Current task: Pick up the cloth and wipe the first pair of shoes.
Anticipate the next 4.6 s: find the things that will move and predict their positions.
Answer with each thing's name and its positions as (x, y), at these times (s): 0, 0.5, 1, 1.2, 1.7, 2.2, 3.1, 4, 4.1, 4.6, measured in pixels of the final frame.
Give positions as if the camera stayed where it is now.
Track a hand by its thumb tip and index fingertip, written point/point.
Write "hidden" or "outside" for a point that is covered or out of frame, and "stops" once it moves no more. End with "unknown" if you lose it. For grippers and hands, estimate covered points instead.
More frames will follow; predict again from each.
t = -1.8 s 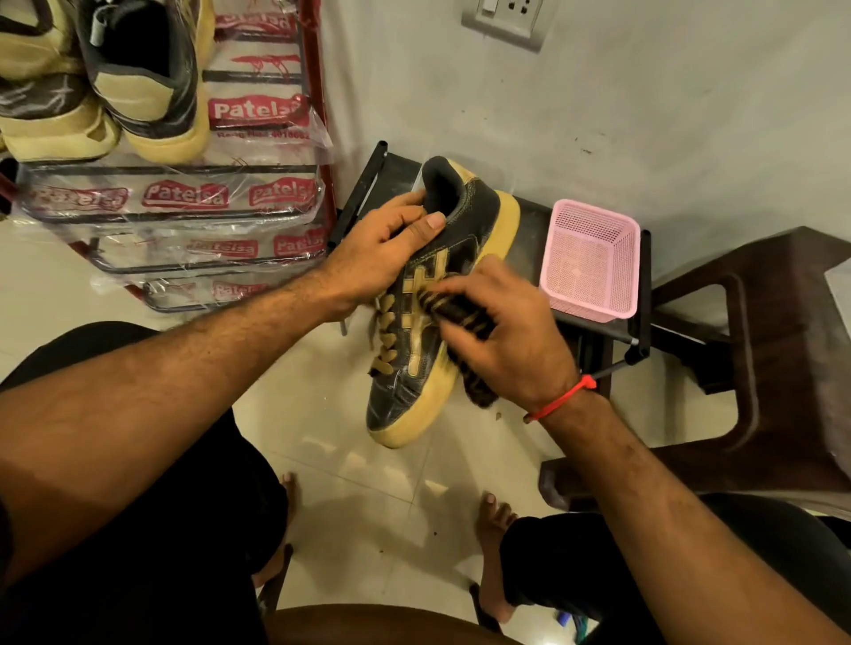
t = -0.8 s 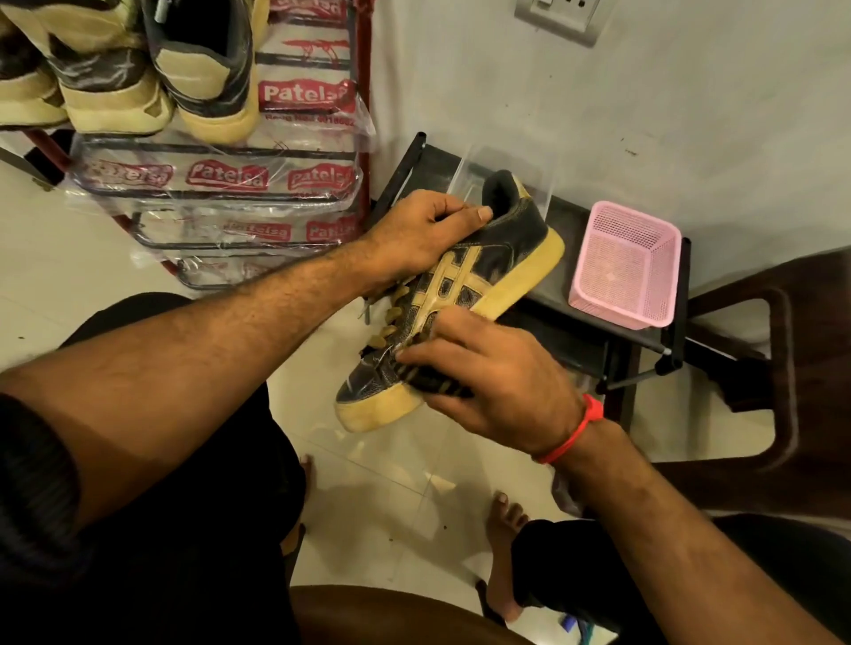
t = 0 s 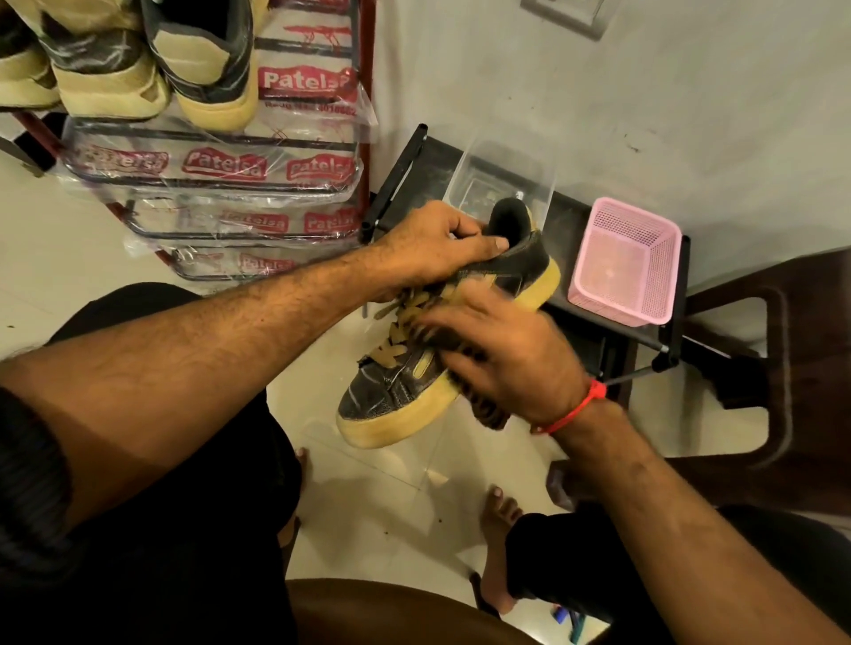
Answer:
grey and yellow sneaker: (432, 326) (449, 309) (453, 296) (447, 299) (471, 300) (475, 295) (443, 263) (445, 275) stops
dark striped cloth: (468, 372) (533, 288) (539, 284) (524, 317) (524, 336) (533, 323) (460, 377) (451, 360) (482, 384) (453, 370)
left hand: (502, 239)/(476, 269) (496, 220)/(493, 235) (494, 206)/(486, 234) (487, 212)/(481, 240) (499, 189)/(477, 235) (502, 222)/(485, 230) (465, 188)/(457, 187) (483, 218)/(472, 219) (491, 223)/(478, 223) (485, 200)/(467, 213)
right hand: (458, 319)/(450, 290) (516, 275)/(511, 245) (525, 270)/(526, 241) (494, 298)/(490, 273) (518, 278)/(512, 255) (531, 266)/(530, 246) (439, 370)/(417, 337) (441, 360)/(424, 327) (446, 343)/(428, 311) (454, 354)/(433, 324)

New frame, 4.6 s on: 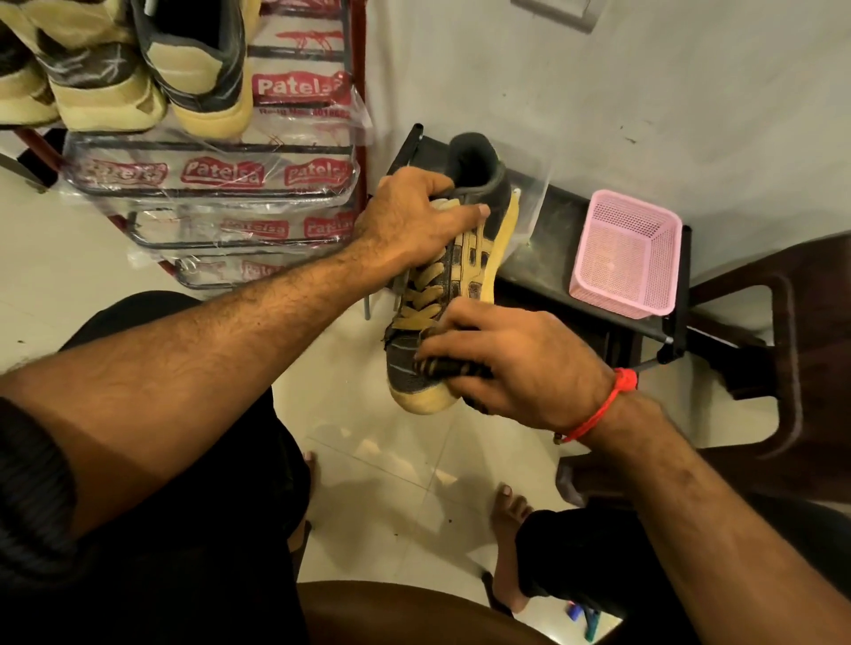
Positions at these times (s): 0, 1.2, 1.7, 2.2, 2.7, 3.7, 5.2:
grey and yellow sneaker: (448, 273) (539, 236) (472, 243) (448, 240) (454, 253) (457, 227) (536, 244)
dark striped cloth: (455, 368) (632, 293) (576, 315) (557, 337) (572, 282) (645, 231) (501, 355)
left hand: (481, 197)/(464, 210) (504, 242)/(482, 186) (469, 173)/(435, 157) (462, 152)/(427, 157) (471, 162)/(436, 163) (468, 144)/(428, 160) (500, 202)/(476, 224)
right hand: (455, 352)/(433, 323) (684, 214)/(701, 192) (548, 270)/(545, 239) (542, 287)/(533, 262) (569, 283)/(559, 255) (630, 230)/(637, 202) (505, 276)/(502, 246)

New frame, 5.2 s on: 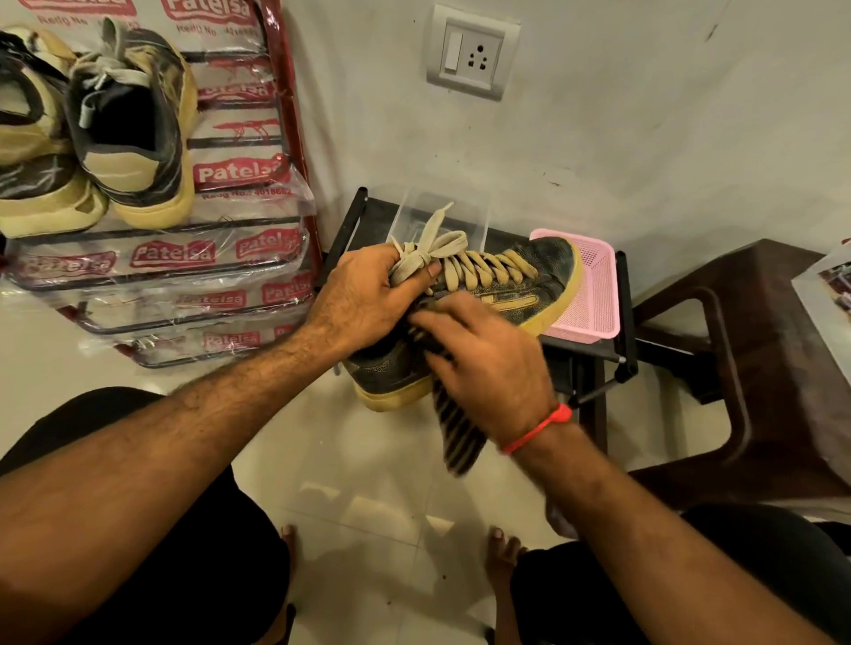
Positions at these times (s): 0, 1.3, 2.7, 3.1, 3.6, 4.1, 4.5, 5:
grey and yellow sneaker: (472, 295) (427, 290) (439, 254) (433, 250) (450, 281) (466, 286) (473, 296) (435, 323)
dark striped cloth: (452, 406) (471, 411) (468, 322) (478, 368) (516, 336) (536, 291) (548, 280) (532, 314)
left hand: (433, 261)/(414, 283) (393, 232)/(388, 256) (435, 237)/(447, 201) (417, 221)/(423, 203) (464, 252)/(451, 263) (473, 284)/(476, 236) (470, 265)/(470, 245) (440, 238)/(453, 270)
right hand: (444, 330)/(440, 301) (438, 342)/(428, 309) (454, 315)/(442, 277) (479, 309)/(459, 275) (520, 267)/(517, 233) (515, 266)/(511, 226) (524, 269)/(524, 228) (535, 254)/(530, 215)

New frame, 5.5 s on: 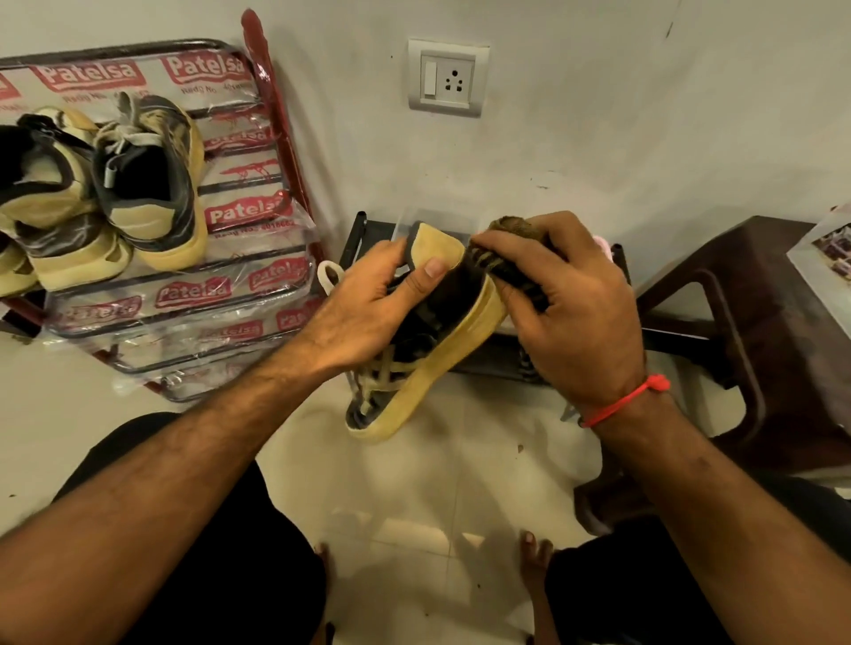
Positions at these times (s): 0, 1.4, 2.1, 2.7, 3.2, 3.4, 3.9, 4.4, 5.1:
grey and yellow sneaker: (425, 339) (399, 328) (405, 361) (412, 345) (423, 354) (440, 340) (393, 307) (393, 334) (388, 315)
dark striped cloth: (512, 273) (415, 366) (437, 354) (387, 414) (472, 359) (503, 334) (440, 373) (456, 367) (425, 389)
left hand: (442, 259)/(447, 252) (367, 229)/(392, 241) (370, 239)/(391, 265) (392, 259)/(403, 284) (397, 231)/(412, 280) (449, 276)/(445, 285) (389, 226)/(391, 242) (409, 241)/(397, 275) (394, 229)/(381, 267)
right hand: (499, 267)/(489, 229) (409, 369)/(406, 330) (416, 366)/(407, 330) (390, 435)/(376, 409) (450, 316)/(439, 290) (487, 279)/(484, 255) (411, 360)/(399, 331) (427, 365)/(413, 335) (402, 400)/(384, 377)

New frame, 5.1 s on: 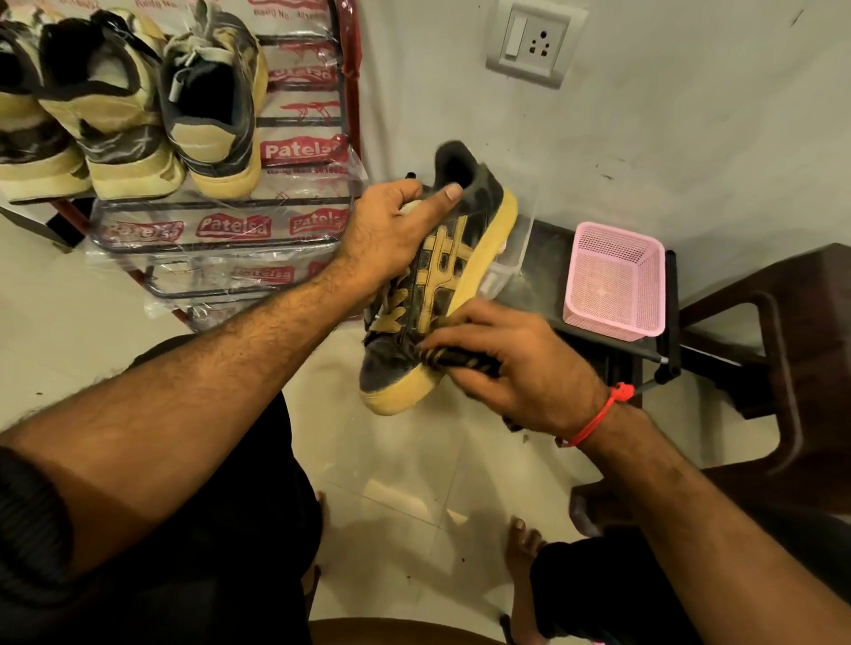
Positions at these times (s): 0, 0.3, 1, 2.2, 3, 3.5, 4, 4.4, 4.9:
grey and yellow sneaker: (436, 279) (447, 314) (423, 299) (421, 329) (426, 321) (419, 333) (423, 331) (419, 343) (439, 345)
dark striped cloth: (465, 360) (502, 357) (533, 347) (484, 334) (498, 338) (494, 337) (495, 326) (460, 361) (455, 334)
left hand: (460, 190)/(437, 228) (481, 205)/(453, 245) (465, 229)/(427, 245) (482, 245)/(438, 268) (475, 233)/(437, 261) (474, 245)/(434, 269) (486, 237)/(440, 268) (485, 236)/(446, 279) (486, 229)/(456, 274)
right hand: (442, 367)/(425, 341) (489, 296)/(484, 268) (515, 264)/(521, 252) (461, 326)/(453, 300) (476, 304)/(477, 267) (473, 326)/(454, 307) (484, 303)/(473, 282) (457, 330)/(444, 306) (447, 325)/(437, 297)

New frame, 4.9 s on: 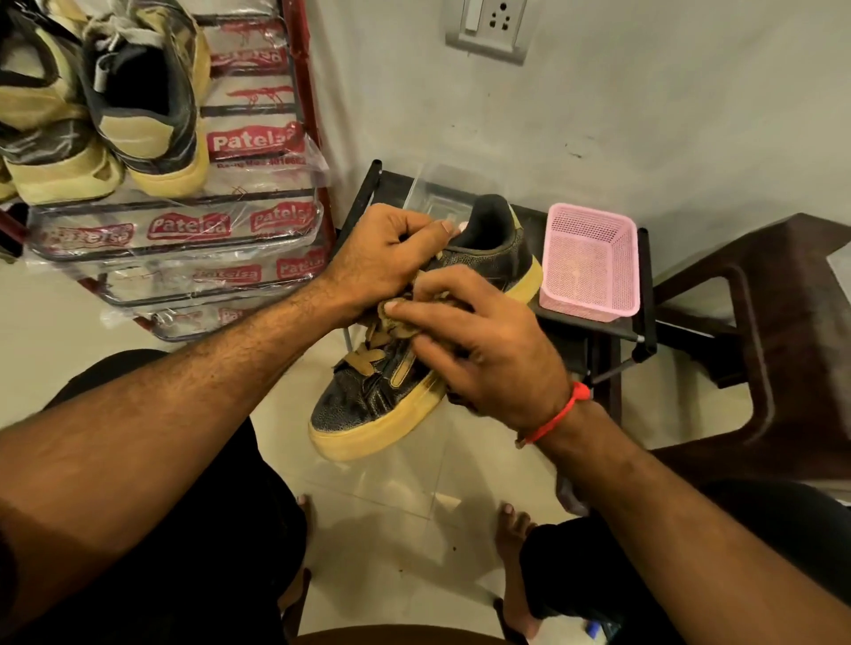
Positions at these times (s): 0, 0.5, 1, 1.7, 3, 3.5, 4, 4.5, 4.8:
grey and yellow sneaker: (410, 343) (427, 328) (410, 317) (405, 306) (431, 327) (388, 320) (386, 330) (391, 320) (404, 308)
dark striped cloth: (423, 332) (513, 302) (454, 318) (478, 325) (476, 332) (460, 385) (469, 388) (490, 433) (493, 322)
left hand: (451, 218)/(424, 267) (447, 217)/(431, 267) (432, 201)/(406, 251) (417, 187)/(394, 238) (461, 233)/(408, 259) (445, 215)/(383, 243) (449, 227)/(389, 256) (441, 218)/(390, 257) (426, 199)/(384, 249)
right hand: (414, 323)/(402, 294) (502, 241)/(497, 223) (439, 295)/(429, 269) (458, 298)/(446, 278) (445, 305)/(435, 285) (420, 372)/(402, 356) (422, 377)/(408, 366) (412, 382)/(399, 373) (463, 280)/(475, 239)

